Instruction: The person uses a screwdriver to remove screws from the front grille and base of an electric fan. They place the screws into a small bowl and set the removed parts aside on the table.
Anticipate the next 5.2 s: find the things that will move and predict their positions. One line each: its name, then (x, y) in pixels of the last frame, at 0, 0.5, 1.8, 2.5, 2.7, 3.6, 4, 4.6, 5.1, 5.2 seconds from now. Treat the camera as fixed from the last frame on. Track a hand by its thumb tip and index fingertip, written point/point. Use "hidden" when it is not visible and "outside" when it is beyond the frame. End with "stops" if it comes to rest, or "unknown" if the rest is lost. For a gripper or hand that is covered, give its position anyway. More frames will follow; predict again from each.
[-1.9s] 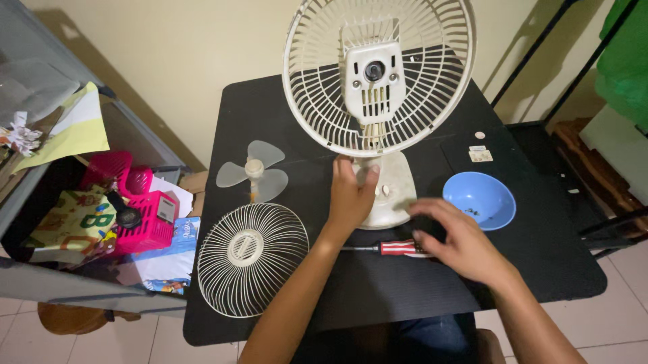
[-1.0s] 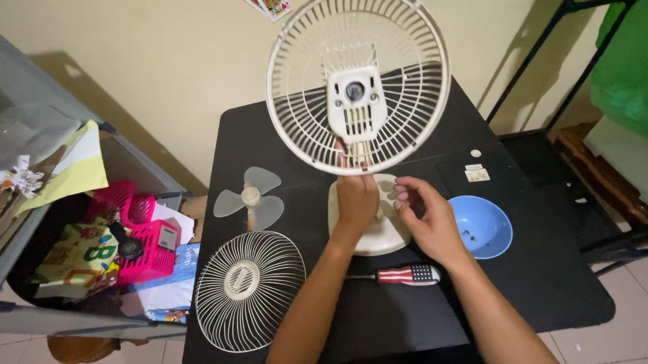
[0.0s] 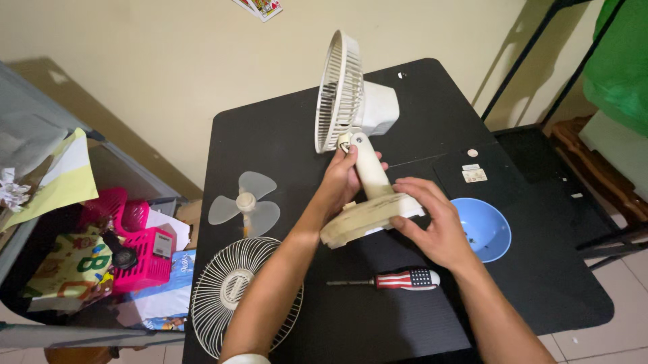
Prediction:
black base cover plate: (475, 178) (475, 178) (475, 178) (475, 178) (475, 178) (475, 178) (473, 170) (495, 159) (406, 237) (383, 247)
screwdriver with American flag handle: (388, 280) (388, 280) (388, 280) (407, 278) (415, 278) stops
small blue bowl: (479, 230) (479, 230) (479, 230) (496, 227) (515, 232) (547, 257) stops
left hand: (352, 146)/(363, 139) (350, 149)/(365, 150) (340, 251)/(317, 227) (411, 298)/(412, 265) (415, 292)/(421, 265) (471, 212)/(456, 186) (469, 207)/(455, 189) (461, 213)/(441, 181) (384, 286)/(383, 253) (359, 293)/(363, 268)
right hand: (393, 220)/(396, 187) (382, 207)/(384, 178) (426, 221)/(433, 195) (484, 262)/(482, 250) (502, 267)/(499, 254) (505, 192)/(522, 172) (503, 185)/(524, 168) (545, 171)/(551, 157) (461, 265)/(467, 249) (431, 270)/(432, 253)

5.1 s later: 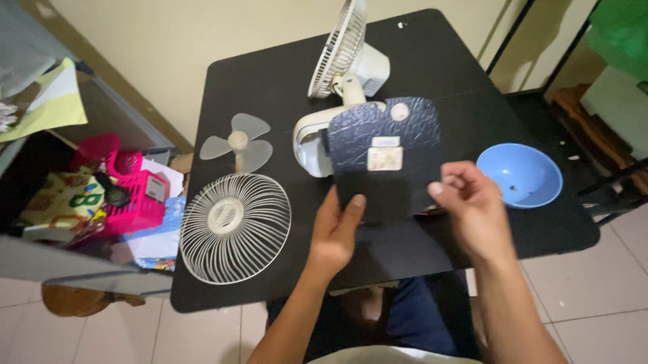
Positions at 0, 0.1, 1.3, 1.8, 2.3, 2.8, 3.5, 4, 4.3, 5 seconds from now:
black base cover plate: (386, 160) (364, 170) (338, 169) (322, 167) (336, 151) (329, 146) (333, 144) (334, 142) (338, 137) (354, 119)
left hand: (363, 197)/(364, 173) (340, 203)/(345, 185) (311, 179)/(295, 161) (296, 182)/(290, 170) (308, 160)/(294, 150) (301, 156)/(282, 152) (304, 154)/(285, 150) (300, 142)/(282, 140) (304, 126)/(287, 118) (321, 106)/(306, 102)
right hand: (434, 187)/(441, 173) (407, 194)/(410, 180) (376, 171)/(385, 163) (405, 144)/(406, 125) (373, 152)/(380, 122) (365, 146)/(375, 123) (369, 139)/(376, 126) (369, 128)/(376, 125) (375, 120)/(382, 122) (389, 95)/(389, 93)

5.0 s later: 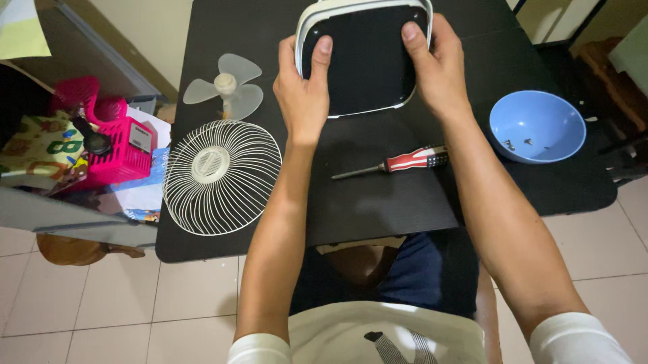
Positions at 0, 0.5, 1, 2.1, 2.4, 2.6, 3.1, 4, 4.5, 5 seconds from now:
white electric fan body: (364, 4) (353, 6) (367, 4) (380, 16) (373, 16) (324, 17) (311, 27) (386, 7) outside outside
black base cover plate: (364, 60) (366, 57) (365, 61) (377, 79) (375, 71) (378, 55) (380, 50) (381, 74) (388, 52) (388, 52)
left hand: (325, 42)/(308, 39) (340, 51)/(306, 36) (348, 60)/(309, 38) (343, 103)/(332, 79) (337, 84)/(327, 60) (335, 68)/(322, 50) (335, 55)/(324, 40) (343, 90)/(318, 61) (423, 118)/(422, 113) (477, 123)/(480, 117)
right hand: (407, 31)/(406, 31) (407, 31)/(411, 24) (403, 59)/(419, 23) (400, 90)/(420, 41) (402, 83)/(420, 36) (407, 72)/(421, 36) (416, 56)/(432, 28) (406, 89)/(427, 50) (472, 112)/(473, 95) (499, 134)/(494, 129)

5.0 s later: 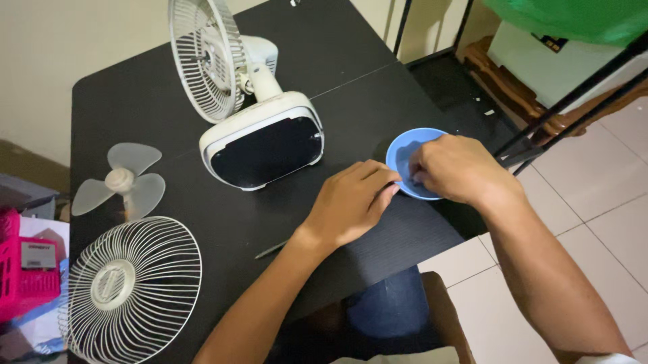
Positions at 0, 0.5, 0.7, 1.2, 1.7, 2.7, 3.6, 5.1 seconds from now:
white electric fan body: (263, 81) (263, 81) (263, 81) (263, 81) (263, 81) (263, 81) (263, 81) (277, 75)
screwdriver with American flag handle: (283, 245) (283, 245) (283, 245) (283, 245) (283, 245) (359, 211) (361, 130) (356, 100)
small metal screw: hidden hidden (422, 155) (343, 181) (334, 179) (298, 158) hidden hidden
left hand: (395, 188)/(396, 180) (383, 178)/(384, 167) (380, 178)/(381, 165) (338, 183)/(340, 176) (324, 184)/(330, 165) (294, 162)/(288, 156) (334, 155)/(333, 154) (325, 114)/(316, 82)
right hand: (423, 180)/(418, 173) (429, 174)/(423, 164) (432, 159)/(426, 150) (350, 184)/(348, 174) (345, 182)/(342, 167) (370, 221)/(377, 202) (341, 148)/(346, 138) (329, 115)/(348, 95)

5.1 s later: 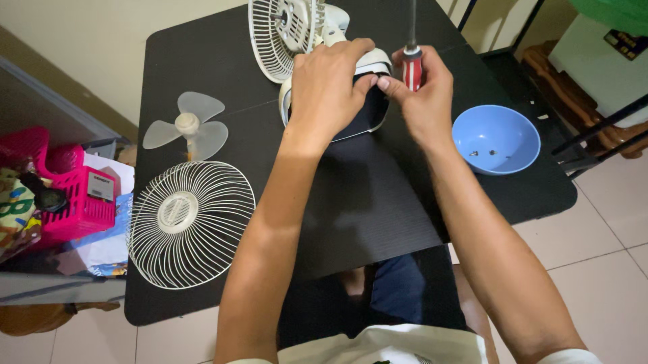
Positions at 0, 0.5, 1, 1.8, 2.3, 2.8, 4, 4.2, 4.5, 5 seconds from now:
screwdriver with American flag handle: (412, 58) (409, 55) (415, 147) (417, 141) (423, 132) (427, 130) (424, 121) stops
right hand: (376, 81)/(397, 61) (378, 79)/(392, 67) (422, 169)/(431, 139) (421, 162)/(428, 137) (428, 155)/(432, 129) (435, 166)/(451, 142) (465, 161)/(488, 144) (466, 165)/(485, 140) (459, 163)/(493, 140) (461, 174)/(500, 137)

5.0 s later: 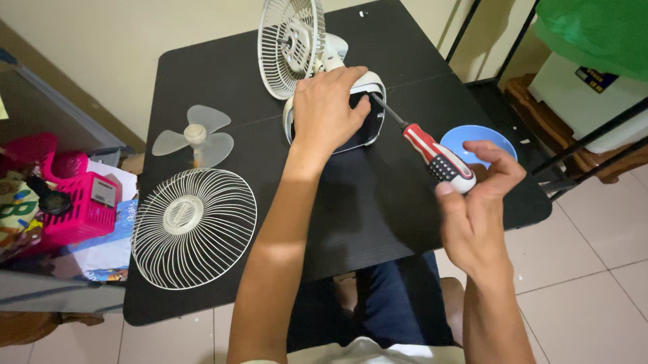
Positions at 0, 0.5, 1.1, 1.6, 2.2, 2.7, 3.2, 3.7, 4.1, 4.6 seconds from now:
right hand: (446, 181)/(479, 150) (447, 165)/(471, 150) (441, 171)/(474, 145) (440, 166)/(461, 152) (446, 169)/(487, 141) (449, 161)/(481, 136) (431, 166)/(454, 159) (423, 164)/(444, 156) (436, 152)/(451, 155) (422, 163)/(448, 145)

